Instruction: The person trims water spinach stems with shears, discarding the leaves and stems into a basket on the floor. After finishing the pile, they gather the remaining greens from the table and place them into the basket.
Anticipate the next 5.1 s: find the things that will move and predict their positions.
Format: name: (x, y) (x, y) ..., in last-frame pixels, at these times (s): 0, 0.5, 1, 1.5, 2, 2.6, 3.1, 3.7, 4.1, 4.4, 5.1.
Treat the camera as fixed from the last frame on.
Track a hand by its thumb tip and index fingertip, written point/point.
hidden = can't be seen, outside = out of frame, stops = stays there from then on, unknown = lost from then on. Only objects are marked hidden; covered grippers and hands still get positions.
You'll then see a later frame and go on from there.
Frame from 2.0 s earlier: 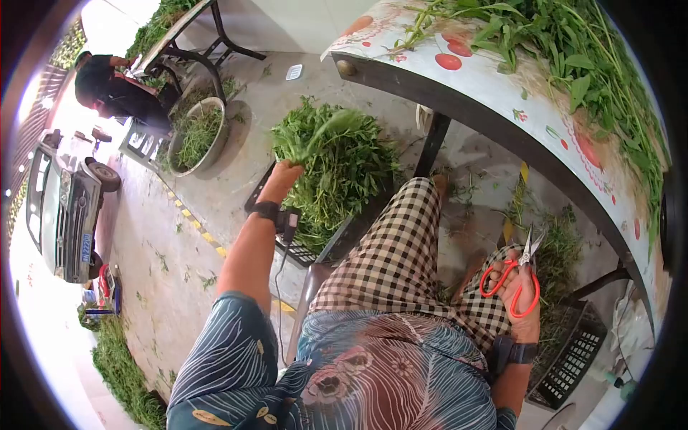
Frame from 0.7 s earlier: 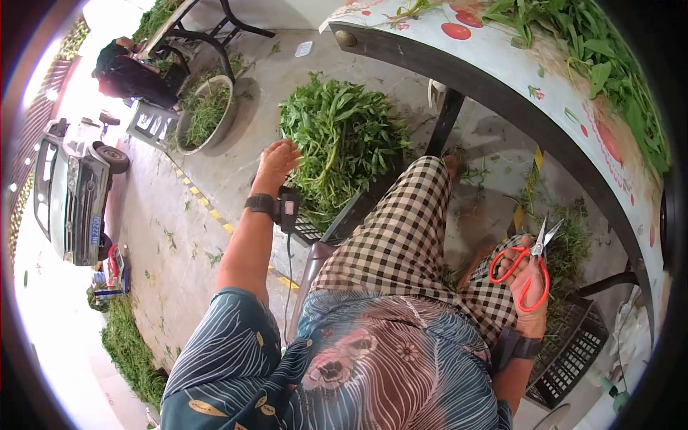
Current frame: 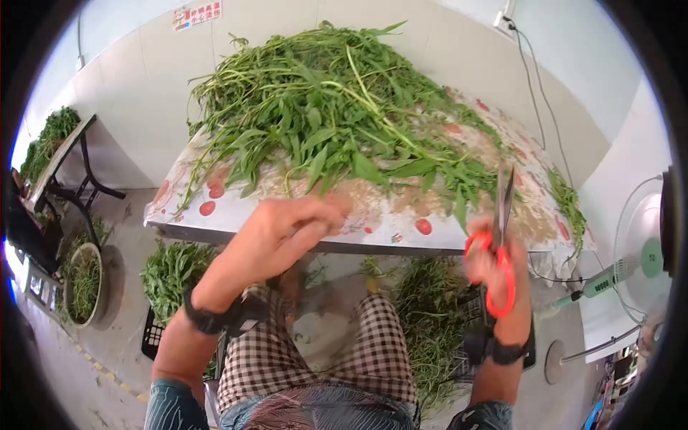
red-handled shears: (499, 247) (389, 110) (470, 72) (537, 57) (413, 161) (503, 183) (496, 175) (388, 293) (360, 304) (353, 302) (371, 325)
leafy water spinach stem: hidden (394, 130) (454, 113) (481, 108) (350, 156) (343, 133) (347, 148) (355, 170) (361, 202) (358, 217) (368, 203)
left hand: (320, 227)/(332, 222) (354, 199)/(364, 193) (348, 194)/(359, 188) (350, 193)/(358, 191) (338, 170)/(345, 162) (286, 148)/(290, 147) (311, 159)/(315, 150) (314, 193)/(312, 186) (316, 250)/(311, 246) (310, 269)/(308, 260) (319, 328)/(312, 326)
right hand: (495, 228)/(477, 220) (382, 111)/(394, 101) (458, 72)/(462, 64) (516, 58)/(524, 46) (396, 166)/(383, 124) (495, 178)/(501, 165) (492, 164)/(472, 150) (395, 308)/(368, 282) (351, 316)/(342, 298) (346, 314)/(335, 293) (364, 334)/(351, 319)

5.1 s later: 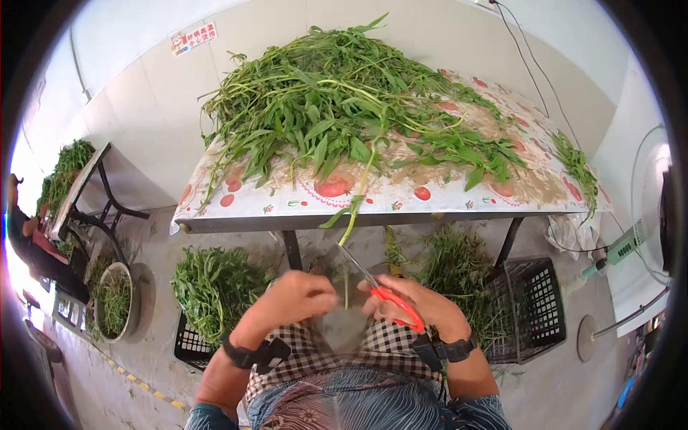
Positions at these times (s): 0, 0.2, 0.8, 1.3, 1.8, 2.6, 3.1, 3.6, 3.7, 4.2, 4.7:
red-handled shears: (382, 291) (398, 300) (474, 150) (570, 131) (528, 109) (435, 100) (426, 105) (530, 73) (526, 73) (514, 72) (499, 67)
leafy water spinach stem: (365, 177) (369, 164) (332, 131) (310, 126) (302, 100) (277, 118) (274, 128) (285, 125) (284, 124) (284, 132) (321, 121)
leafy water spinach stem: (457, 148) (457, 148) (449, 147) (502, 121) (434, 133) (287, 119) (250, 130) (256, 123) (255, 123) (256, 130) (332, 117)
long thick curved water spinach stem: hidden hidden (353, 88) (353, 88) (353, 88) (353, 88) (342, 80) (473, 19) (474, 17) (391, 43) (374, 37)
left hand: (333, 297)/(327, 297) (358, 208)/(355, 187) (325, 163)/(326, 136) (311, 152)/(313, 138) (320, 142)/(337, 143) (295, 131)/(299, 150) (294, 132)/(309, 149) (305, 134)/(323, 143) (305, 134)/(322, 140) (308, 135)/(323, 133) (358, 155)/(359, 153)
right hand: (374, 298)/(364, 289) (404, 301)/(384, 296) (480, 153)/(479, 137) (553, 131)/(556, 118) (509, 126)/(504, 100) (427, 103)/(432, 91) (428, 102)/(419, 93) (531, 77)/(533, 59) (524, 73)/(526, 55) (506, 81)/(506, 55) (490, 77)/(488, 53)

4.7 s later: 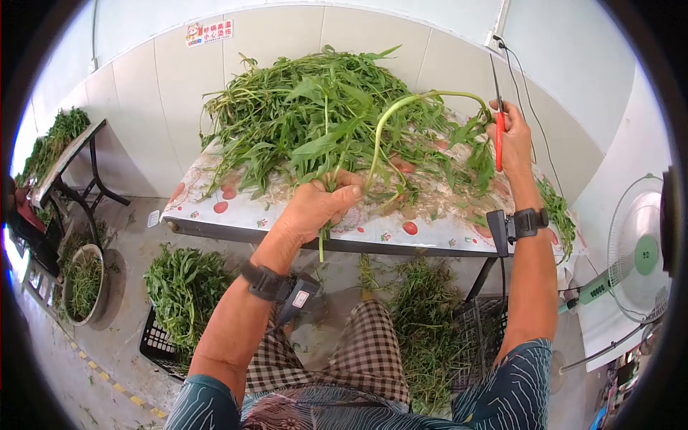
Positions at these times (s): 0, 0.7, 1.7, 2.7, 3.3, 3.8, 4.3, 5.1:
red-handled shears: (500, 118) (476, 119) (346, 304) (377, 328) (358, 308) (343, 302) (378, 323) (341, 310)
leafy water spinach stem: (326, 145) (292, 160) (294, 218) (269, 219) (243, 252) (251, 258) (217, 244) (223, 269)
leafy water spinach stem: (342, 145) (307, 159) (306, 211) (280, 214) (261, 248) (271, 254) (239, 243) (246, 269)
long thick curved water spinach stem: (419, 97) (346, 114) (324, 183) (336, 180) (326, 233) (327, 260) (314, 226) (305, 263)
left hand: (360, 186)/(358, 183) (319, 182)/(321, 193) (316, 238)/(327, 240) (288, 251)/(300, 254) (266, 307)/(278, 311) (274, 332)/(283, 334) (238, 307)/(251, 311) (252, 333)/(262, 339)
right hand: (490, 126)/(492, 104) (458, 112)/(466, 102) (355, 322)/(325, 299) (385, 334)/(349, 318) (357, 321)/(341, 294) (335, 313)/(325, 287) (386, 330)/(354, 309) (333, 321)/(322, 299)

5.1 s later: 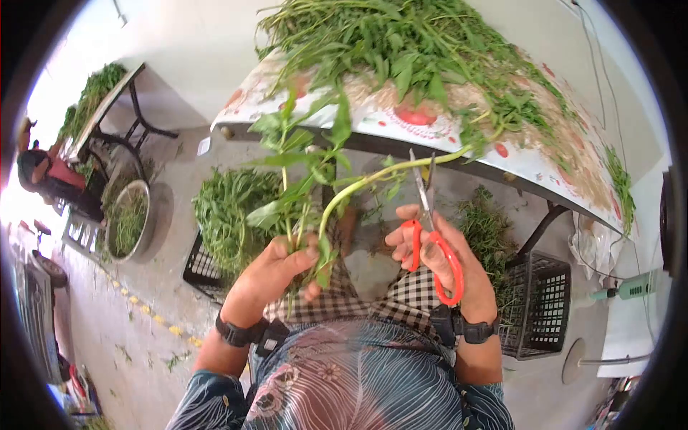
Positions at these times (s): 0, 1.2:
red-handled shears: (430, 229) (414, 216)
leafy water spinach stem: (288, 172) (306, 170)
leafy water spinach stem: (317, 172) (333, 169)
left hand: (317, 251)/(326, 260) (334, 241)/(347, 249)
right hand: (425, 240)/(404, 214) (422, 218)/(386, 206)

